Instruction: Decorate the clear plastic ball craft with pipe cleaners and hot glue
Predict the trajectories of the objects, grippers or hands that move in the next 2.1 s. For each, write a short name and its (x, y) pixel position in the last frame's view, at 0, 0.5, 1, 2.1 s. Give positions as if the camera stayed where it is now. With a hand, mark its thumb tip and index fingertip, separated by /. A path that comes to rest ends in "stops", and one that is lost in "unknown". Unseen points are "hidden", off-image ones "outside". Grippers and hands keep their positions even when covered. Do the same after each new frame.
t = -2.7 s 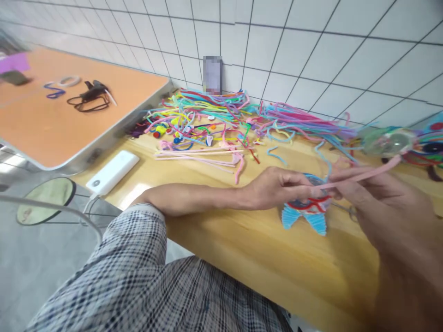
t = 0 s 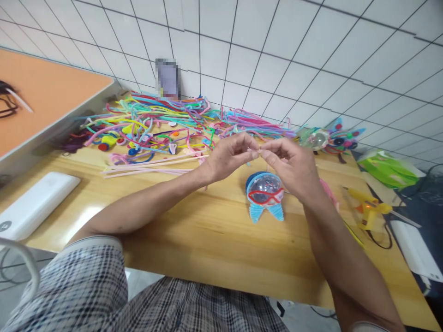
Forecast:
light pink pipe cleaner: (262, 151) (263, 158) (268, 161) (277, 164)
small red and white decoration: (253, 152) (254, 156) (260, 157) (268, 164)
left hand: (265, 157)/(254, 153) (267, 163)/(256, 161) (269, 169)/(261, 163) (272, 176)/(253, 159)
right hand: (259, 152)/(259, 151) (262, 157)/(264, 160) (264, 160)/(267, 165) (274, 160)/(275, 166)

